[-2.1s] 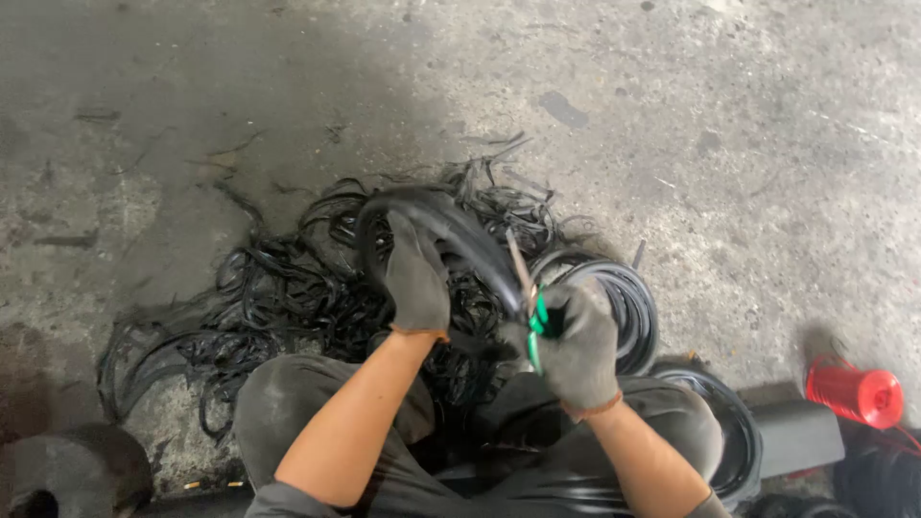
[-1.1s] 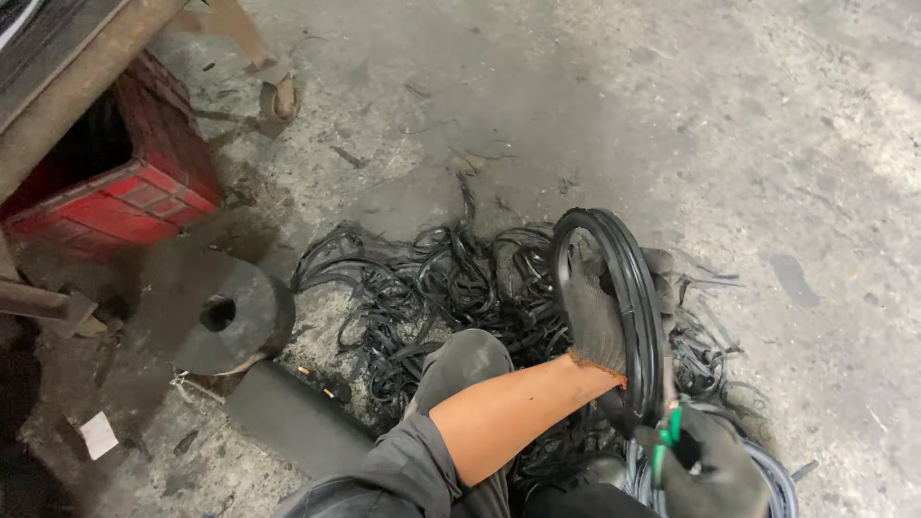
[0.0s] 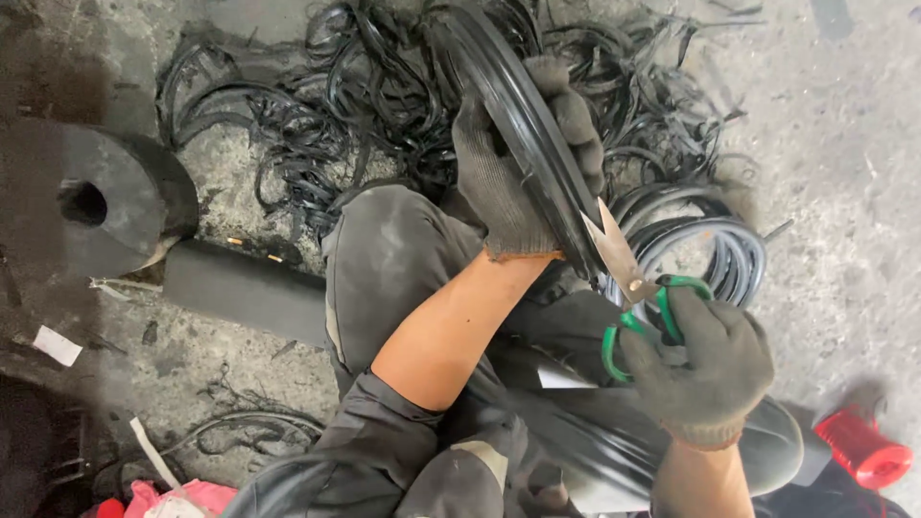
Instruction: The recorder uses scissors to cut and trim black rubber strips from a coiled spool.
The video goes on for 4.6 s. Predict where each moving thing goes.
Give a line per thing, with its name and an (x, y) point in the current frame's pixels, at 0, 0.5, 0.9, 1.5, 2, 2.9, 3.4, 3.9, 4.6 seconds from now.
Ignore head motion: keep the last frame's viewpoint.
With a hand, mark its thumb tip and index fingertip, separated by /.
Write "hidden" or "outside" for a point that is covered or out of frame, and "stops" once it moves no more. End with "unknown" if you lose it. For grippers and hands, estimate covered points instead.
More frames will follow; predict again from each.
green-handled scissors: (635, 286) (652, 268) (664, 239) (657, 253) (635, 265) (630, 256) (576, 259) (578, 262) (626, 265)
black rubber ring: (527, 132) (516, 114) (596, 107) (559, 125) (533, 101) (526, 104) (483, 96) (501, 106) (541, 109)
left hand: (469, 97)/(555, 86) (431, 67)/(546, 40) (587, 129)/(656, 145) (485, 53)/(598, 14) (416, 48)/(530, 19) (394, 78)/(483, 43) (402, 81)/(512, 40) (428, 71)/(537, 16) (456, 70)/(556, 37)
right hand: (631, 323)/(674, 288) (648, 304)/(676, 274) (625, 285)/(658, 255) (642, 291)/(664, 258) (634, 302)/(673, 264) (629, 292)/(663, 260) (576, 307)/(624, 258) (573, 315)/(628, 261) (631, 306)/(665, 265)

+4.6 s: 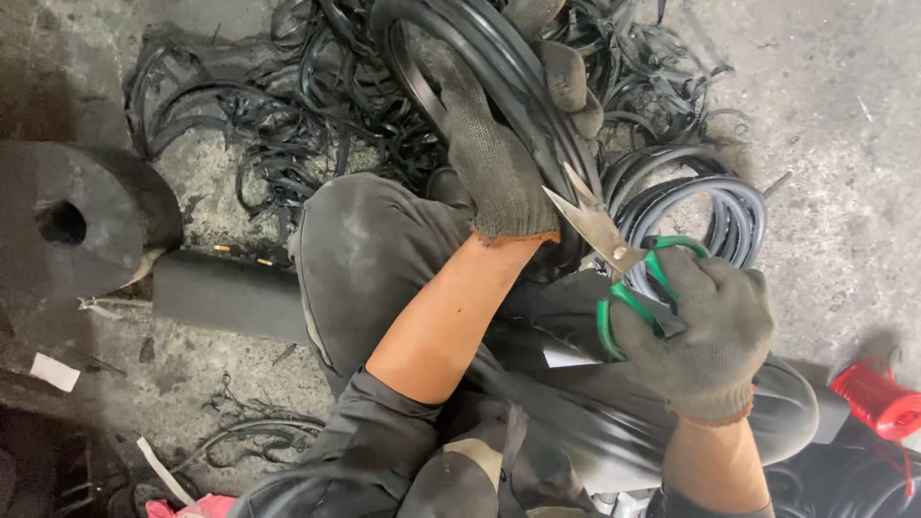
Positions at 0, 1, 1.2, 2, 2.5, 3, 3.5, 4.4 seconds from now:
green-handled scissors: (620, 255) (630, 245) (637, 245) (635, 244) (639, 243) (635, 232) (639, 236) (646, 233)
black rubber ring: (524, 98) (537, 100) (541, 99) (559, 99) (578, 102) (585, 98) (598, 102) (612, 103)
left hand: (433, 60)/(536, 19) (448, 54)/(555, 31) (454, 53)/(558, 35) (476, 67)/(576, 74) (496, 76)/(585, 62) (499, 74)/(565, 74) (541, 97)/(578, 77) (588, 135)/(598, 117)
right hand: (627, 297)/(660, 254) (622, 289)/(660, 260) (636, 287)/(656, 259) (626, 288)/(659, 263) (629, 286)/(658, 255) (624, 273)/(646, 249) (623, 283)/(664, 258) (627, 279)/(667, 270)

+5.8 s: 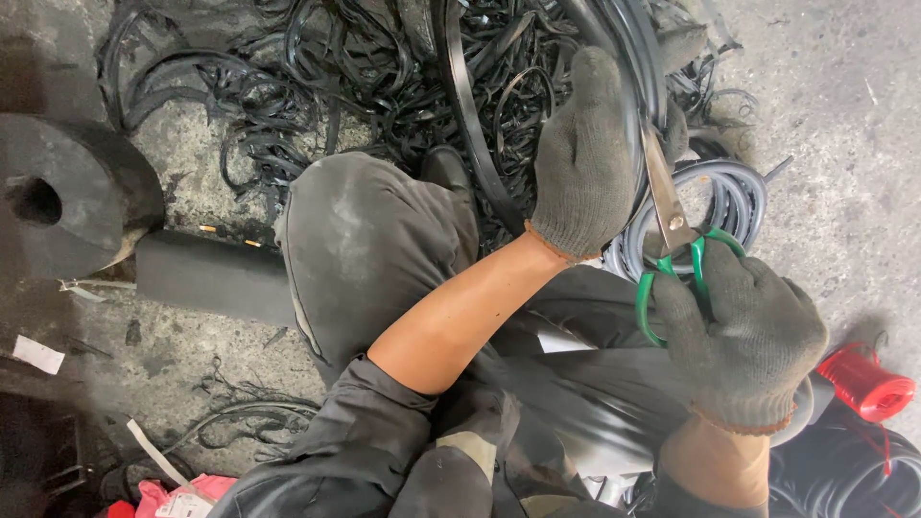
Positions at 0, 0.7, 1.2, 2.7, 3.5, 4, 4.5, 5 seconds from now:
green-handled scissors: (675, 224) (701, 221) (722, 231) (683, 269) (636, 254) (620, 249) (631, 247) (628, 240)
black rubber ring: (640, 75) (663, 75) (675, 82) (627, 156) (522, 89) (521, 85) (523, 86) (530, 81)
left hand: (606, 86)/(648, 131) (649, 104)/(693, 113) (657, 135)/(664, 155) (530, 48)/(639, 34) (413, 27)/(519, 10) (429, 138)/(481, 139) (430, 145)/(477, 146) (454, 51)/(529, 54)
right hand: (657, 276)/(682, 243) (677, 274)/(718, 247) (726, 272)/(721, 257) (613, 321)/(645, 271) (636, 290)/(659, 260) (612, 282)/(642, 252) (635, 277)/(654, 249) (619, 273)/(656, 249)

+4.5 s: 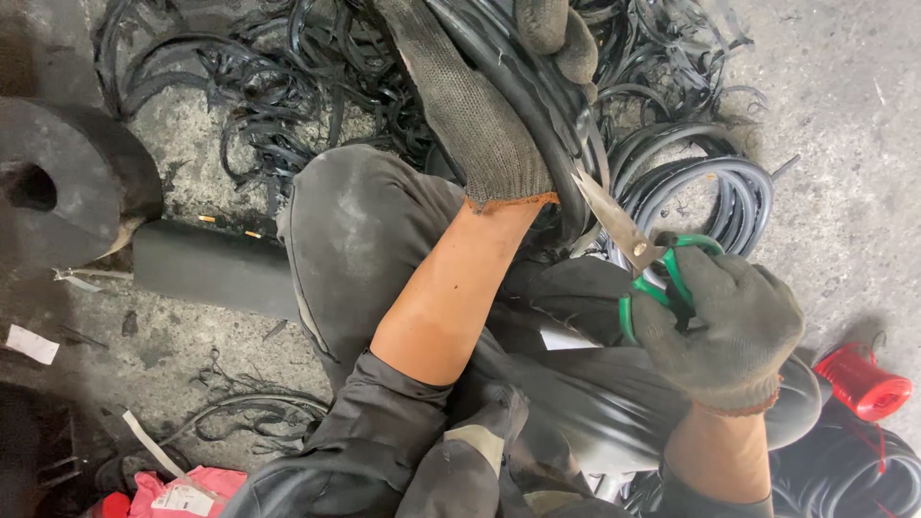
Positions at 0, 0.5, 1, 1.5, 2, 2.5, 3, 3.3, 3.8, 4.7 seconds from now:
green-handled scissors: (640, 250) (637, 243) (644, 245) (654, 243) (658, 242) (652, 233) (656, 233) (662, 234) (668, 234) (670, 223)
black rubber ring: (532, 83) (544, 80) (566, 85) (588, 86) (595, 87) (595, 84) (607, 87) (615, 88) (617, 87) (637, 90)
left hand: (436, 141)/(484, 144) (467, 47)/(544, 51) (502, 55)/(567, 62) (529, 96)/(569, 86) (528, 58)/(601, 46) (502, 15)/(619, 41) (543, 73)/(603, 81) (544, 101)/(589, 105) (556, 97)/(594, 95) (608, 94)/(639, 83)
right hand: (643, 280)/(664, 253) (627, 276)/(665, 253) (636, 283)/(669, 267) (645, 287)/(678, 269) (647, 289)/(680, 256) (648, 273)/(664, 242) (647, 275)/(667, 245) (654, 280)/(677, 248) (657, 282)/(682, 240) (653, 270)/(682, 254)

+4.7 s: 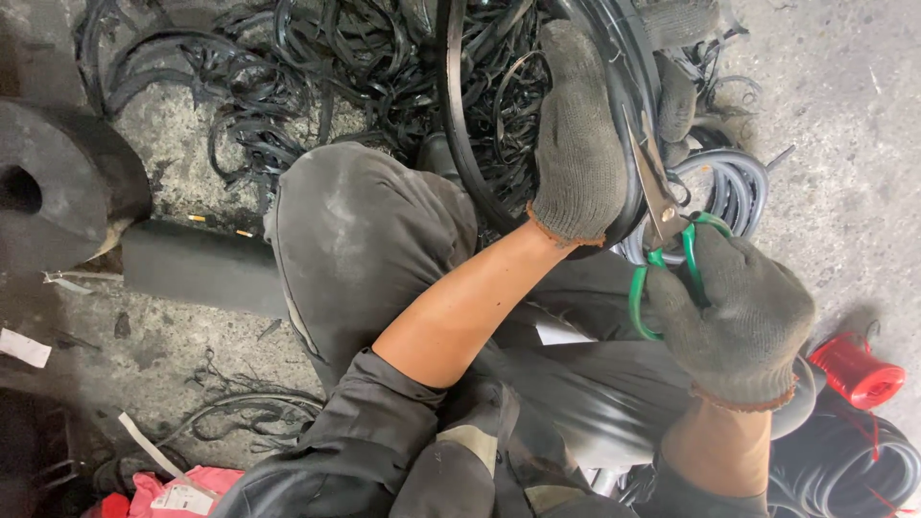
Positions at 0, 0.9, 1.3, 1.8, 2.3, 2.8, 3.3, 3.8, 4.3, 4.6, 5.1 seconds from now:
green-handled scissors: (668, 216) (681, 216) (681, 214) (693, 220) (707, 220) (814, 203) (704, 212) (710, 217) (651, 257) (645, 245) (636, 232)
black rubber ring: (633, 79) (651, 75) (656, 76) (660, 78) (668, 76) (671, 80) (669, 104) (567, 92) (540, 74) stops
left hand: (603, 83)/(636, 72) (585, 55)/(674, 76) (614, 73)/(675, 96) (632, 90)/(678, 101) (617, 70)/(688, 119) (615, 52)/(699, 136) (613, 78)/(717, 47) (426, 9)/(570, 60) (391, 5)/(504, 26) outside/(479, 1) (396, 20)/(501, 46)
right hand: (651, 263)/(680, 247) (670, 263)/(694, 239) (660, 264)/(690, 246) (671, 268)/(705, 242) (696, 265)/(721, 253) (820, 230)/(768, 223) (644, 262)/(683, 214) (687, 254)/(689, 238) (661, 306)/(670, 263) (653, 294)/(662, 255) (622, 274)/(653, 238)

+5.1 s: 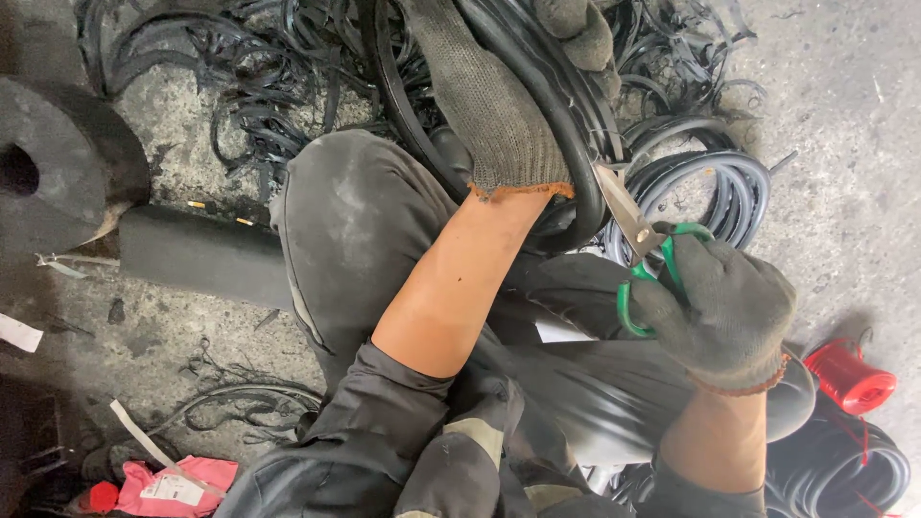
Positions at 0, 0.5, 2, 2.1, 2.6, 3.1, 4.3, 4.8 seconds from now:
green-handled scissors: (642, 237) (646, 240) (671, 225) (672, 219) (685, 213) (688, 230) (675, 219) (686, 221)
black rubber ring: (554, 79) (568, 80) (637, 81) (642, 80) (661, 92) (644, 94) (659, 79) (663, 76)
left hand: (415, 19)/(518, 48) (431, 61)/(523, 95) (566, 29)/(668, 98) (578, 32)/(686, 89) (623, 52)/(699, 88) (588, 58)/(648, 60) (622, 102)/(604, 50) (628, 82)/(640, 58)
right hand: (626, 279)/(659, 245) (635, 285)/(664, 243) (661, 275)/(682, 246) (662, 273)/(687, 263) (690, 261)/(690, 256) (692, 279)/(699, 254) (652, 268)/(686, 242) (663, 274)/(698, 238)

